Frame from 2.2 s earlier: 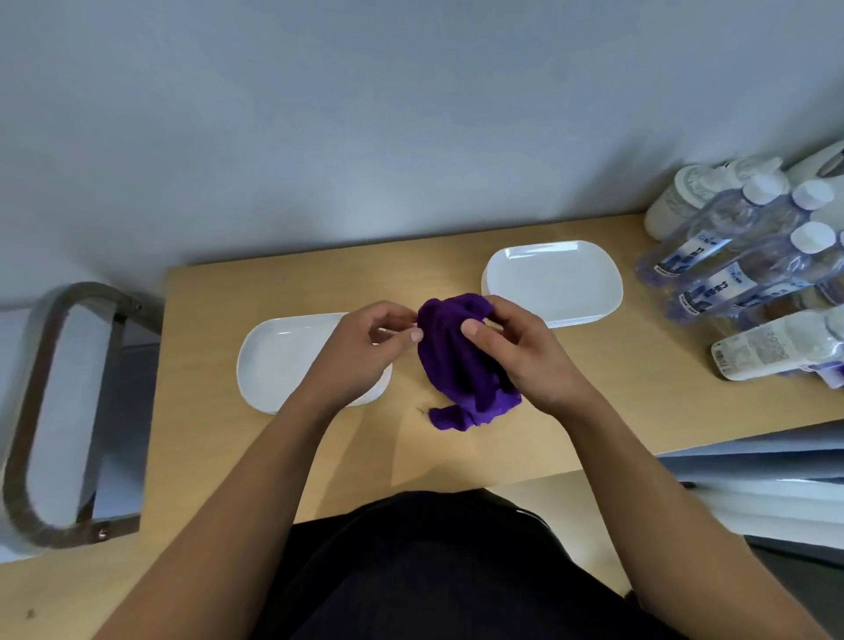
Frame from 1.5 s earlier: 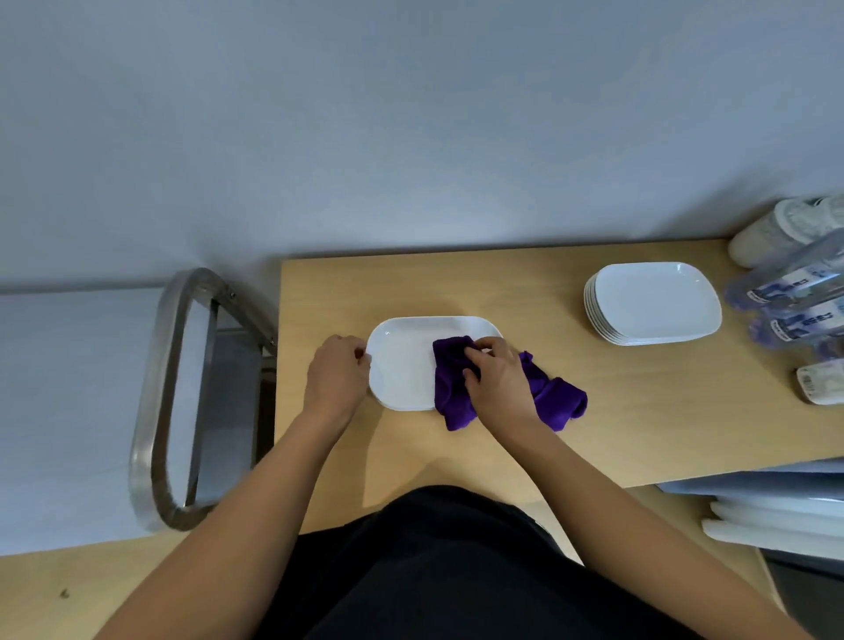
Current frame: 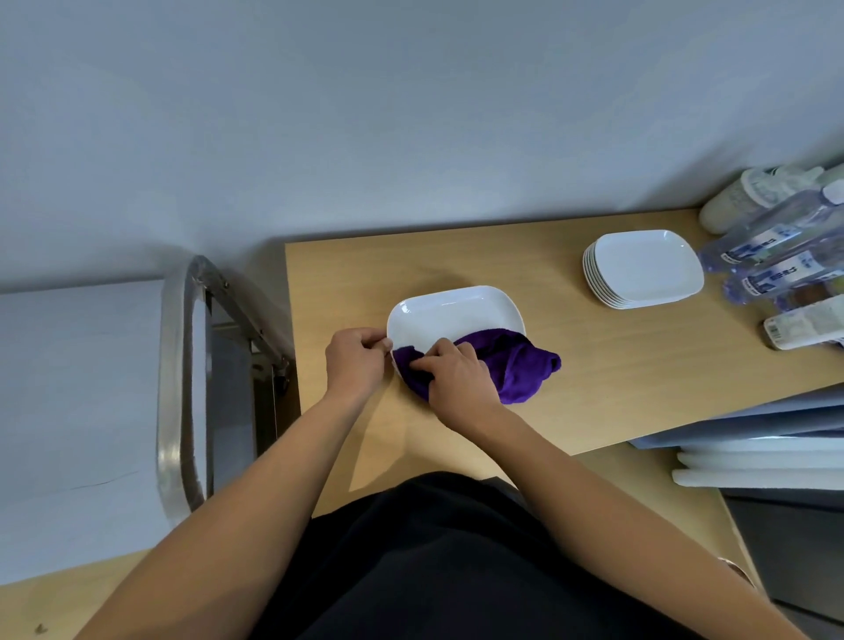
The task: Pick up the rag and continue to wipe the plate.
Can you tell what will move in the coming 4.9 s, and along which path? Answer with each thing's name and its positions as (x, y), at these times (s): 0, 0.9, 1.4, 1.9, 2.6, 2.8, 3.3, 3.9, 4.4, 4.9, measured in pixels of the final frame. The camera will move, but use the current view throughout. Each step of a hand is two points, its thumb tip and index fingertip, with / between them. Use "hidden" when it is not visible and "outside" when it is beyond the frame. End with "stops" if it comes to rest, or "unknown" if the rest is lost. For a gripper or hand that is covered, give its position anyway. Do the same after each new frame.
purple rag: (485, 366) (492, 336) (505, 328) (481, 375) (530, 370) (551, 363) (562, 379) (570, 371) (584, 318) (561, 314)
white oval plate: (455, 337) (452, 325) (451, 327) (461, 334) (460, 341) (468, 339) (459, 340) (464, 345) (553, 333) (547, 333)
left hand: (386, 340)/(393, 332) (385, 337)/(391, 332) (384, 348)/(400, 351) (386, 340)/(404, 332) (386, 335)/(390, 320) (447, 340)/(443, 316) (495, 372)/(498, 341) (498, 374)/(505, 354) (552, 297)/(552, 310) (536, 300)/(560, 291)
right hand: (438, 373)/(410, 358) (446, 340)/(421, 303) (500, 351)/(497, 312) (436, 373)/(407, 355) (555, 369)/(541, 343) (571, 361)/(559, 335) (581, 375)/(568, 356) (586, 363)/(572, 343) (603, 304)/(588, 266) (576, 283)/(564, 254)

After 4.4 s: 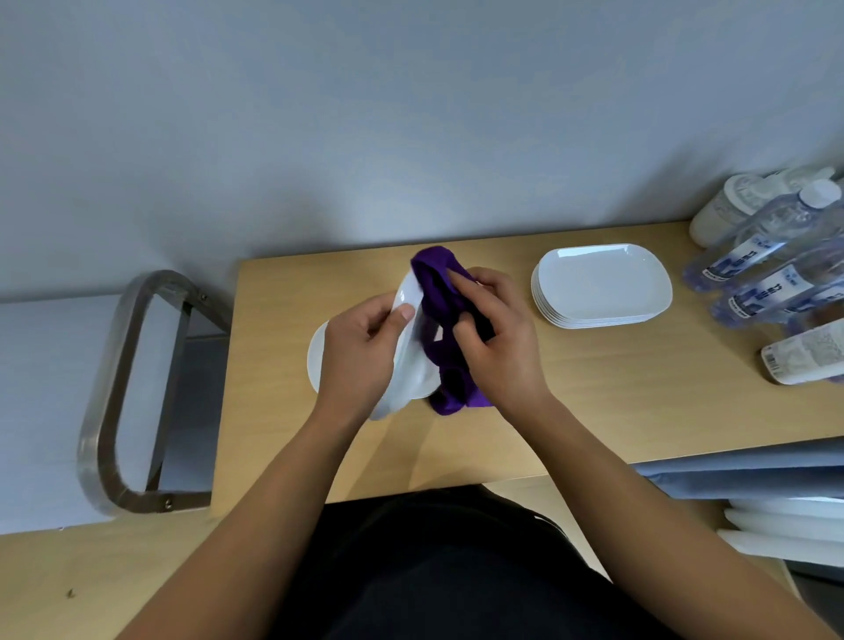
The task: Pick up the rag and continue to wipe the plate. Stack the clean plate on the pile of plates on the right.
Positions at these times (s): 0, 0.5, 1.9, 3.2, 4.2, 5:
purple rag: (447, 330) (429, 325) (433, 359) (437, 354) (438, 359) (426, 378)
white oval plate: (406, 343) (393, 343) (367, 311) (378, 341) (362, 308) (397, 293)
left hand: (404, 307)/(411, 321) (384, 309)/(409, 301) (352, 277)/(363, 262) (373, 305)/(387, 290) (352, 268)/(360, 248) (389, 307)/(403, 292)
right hand: (468, 316)/(451, 276) (438, 293)/(425, 264) (377, 359)/(366, 344) (448, 287)/(432, 274) (407, 349)/(405, 330) (406, 375)/(398, 352)

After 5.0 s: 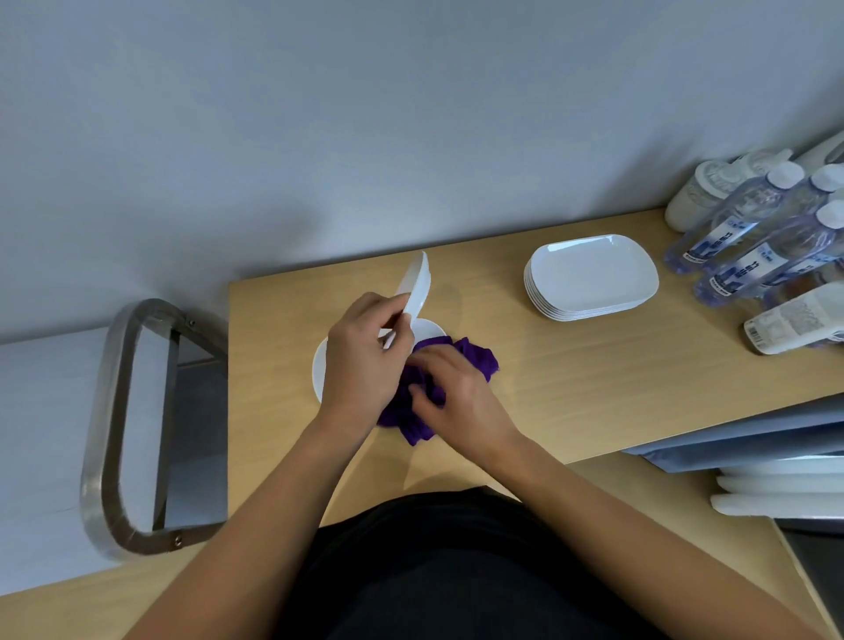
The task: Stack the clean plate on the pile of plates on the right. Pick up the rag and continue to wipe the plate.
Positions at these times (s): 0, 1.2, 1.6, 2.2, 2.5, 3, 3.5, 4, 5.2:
purple rag: (433, 383) (424, 396) (424, 396) (424, 396) (424, 396) (424, 396) (424, 396) (422, 419) (418, 414)
white oval plate: (410, 303) (428, 330) (561, 289) (592, 273) stops
left hand: (399, 317)/(411, 301) (352, 354)/(349, 323) (502, 304)/(493, 275) (548, 286)/(539, 263) (548, 286)/(538, 262) (549, 279)/(532, 259) (443, 318)/(438, 303) (415, 376)/(402, 373) (372, 346)/(389, 332)
right hand: (419, 383)/(408, 360) (505, 328)/(504, 292) (617, 285)/(631, 257) (644, 274)/(651, 246) (647, 271)/(653, 244) (639, 269)/(651, 242) (493, 320)/(480, 303) (436, 380)/(429, 343) (394, 372)/(394, 364)

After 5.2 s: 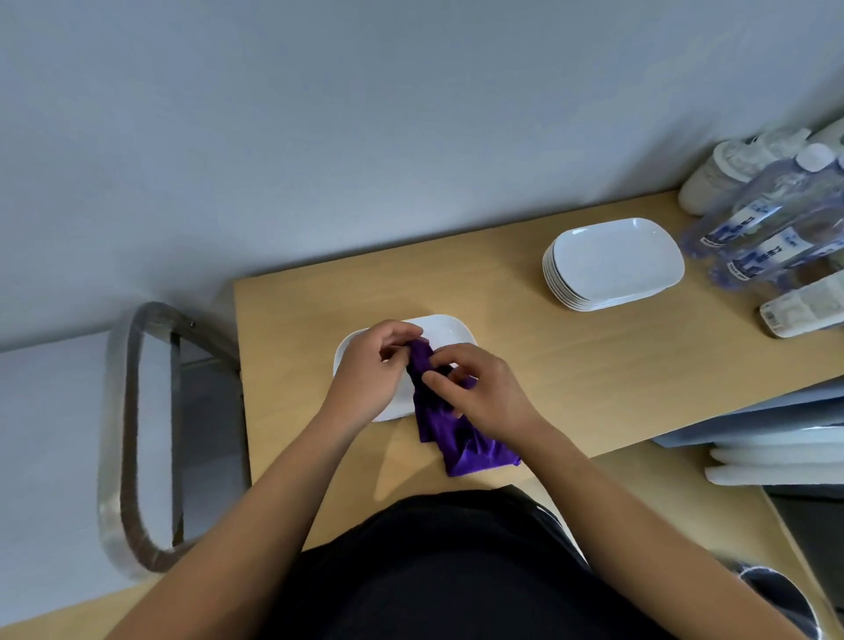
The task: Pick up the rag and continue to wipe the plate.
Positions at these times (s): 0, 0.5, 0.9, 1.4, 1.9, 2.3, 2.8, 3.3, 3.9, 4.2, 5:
purple rag: (451, 416) (463, 404) (458, 374) (434, 397) (444, 415) (489, 410) (486, 378) (513, 379) (468, 413) (423, 411) (476, 425)
left hand: (402, 348)/(421, 333) (333, 374)/(337, 359) (338, 375)/(344, 365) (330, 379)/(350, 377) (339, 371)/(343, 384) (327, 380)/(343, 388) (343, 375)/(348, 363) (343, 375)/(344, 368) (339, 377)/(346, 352) (340, 374)/(353, 346) (342, 392)/(365, 380)
right hand: (429, 375)/(428, 367) (420, 401)/(404, 385) (413, 368)/(405, 324) (386, 384)/(356, 369) (399, 406)/(364, 404) (467, 408)/(440, 406) (438, 398)/(406, 362) (491, 411)/(474, 368) (408, 434)/(385, 424) (383, 400)/(356, 364) (434, 422)/(417, 417)

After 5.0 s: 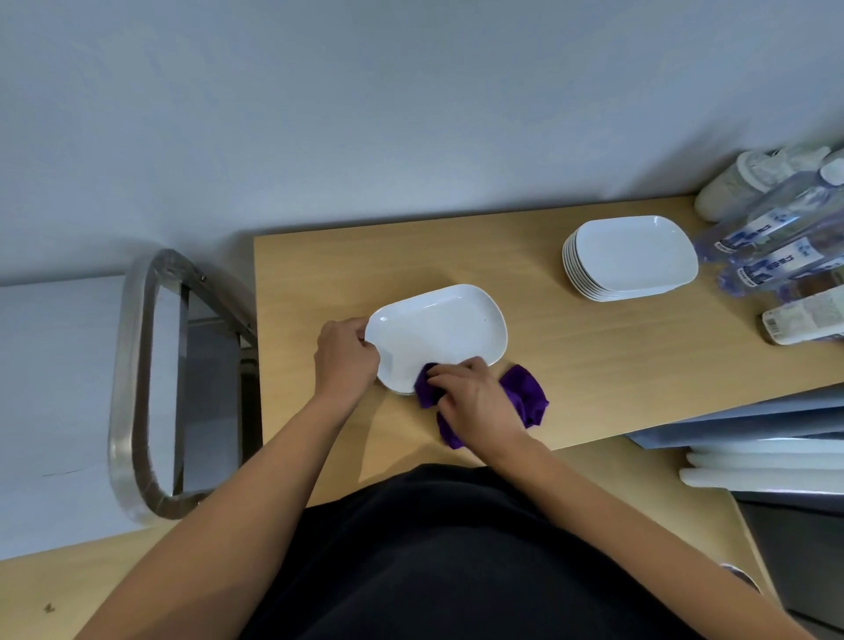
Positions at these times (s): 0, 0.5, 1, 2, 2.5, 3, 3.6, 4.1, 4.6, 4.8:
purple rag: (488, 400) (495, 390) (536, 369) (514, 269) (504, 260) (506, 306) (511, 336) (519, 301) (524, 323) (516, 324)
white oval plate: (435, 338) (432, 333) (431, 339) (526, 286) (512, 278) (513, 266) (507, 269) (516, 284) (487, 280) (496, 282)
left hand: (361, 355)/(383, 346) (445, 346)/(444, 324) (459, 371)/(464, 353) (517, 261)/(535, 251) (504, 250)/(517, 237) (493, 250)/(512, 232) (493, 251)/(506, 236) (498, 265)/(533, 250) (464, 257)/(485, 242) (469, 259)/(506, 250)
right hand: (450, 392)/(433, 386) (529, 357)/(509, 329) (574, 329)/(551, 303) (539, 273)/(525, 236) (527, 263)/(512, 226) (514, 279)/(506, 278) (512, 323)/(498, 304) (526, 305)/(509, 279) (505, 366)/(482, 368) (507, 366)/(490, 360)

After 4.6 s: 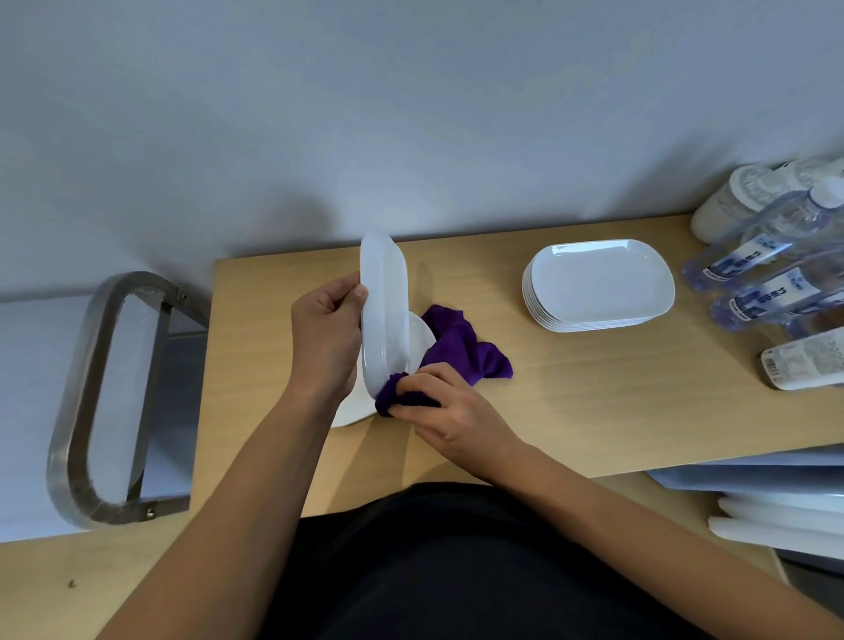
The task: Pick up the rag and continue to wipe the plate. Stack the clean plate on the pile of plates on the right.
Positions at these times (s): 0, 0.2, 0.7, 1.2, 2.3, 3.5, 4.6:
purple rag: (448, 356) (451, 355) (448, 372) (478, 363) (478, 363) (478, 363) (511, 327)
white oval plate: (384, 314) (388, 317) (433, 325) (449, 328) (558, 301) (599, 279) (600, 273)
left hand: (361, 290)/(378, 275) (365, 292)/(392, 285) (424, 337)/(428, 349) (473, 372)/(485, 352) (479, 306)/(483, 278) (542, 291)/(529, 270) (519, 290)/(511, 276)
right hand: (408, 403)/(392, 402) (428, 401)/(412, 392) (475, 330)/(459, 325) (525, 332)/(521, 298) (637, 318)/(651, 279) (655, 289)/(659, 251) (525, 321)/(533, 295)

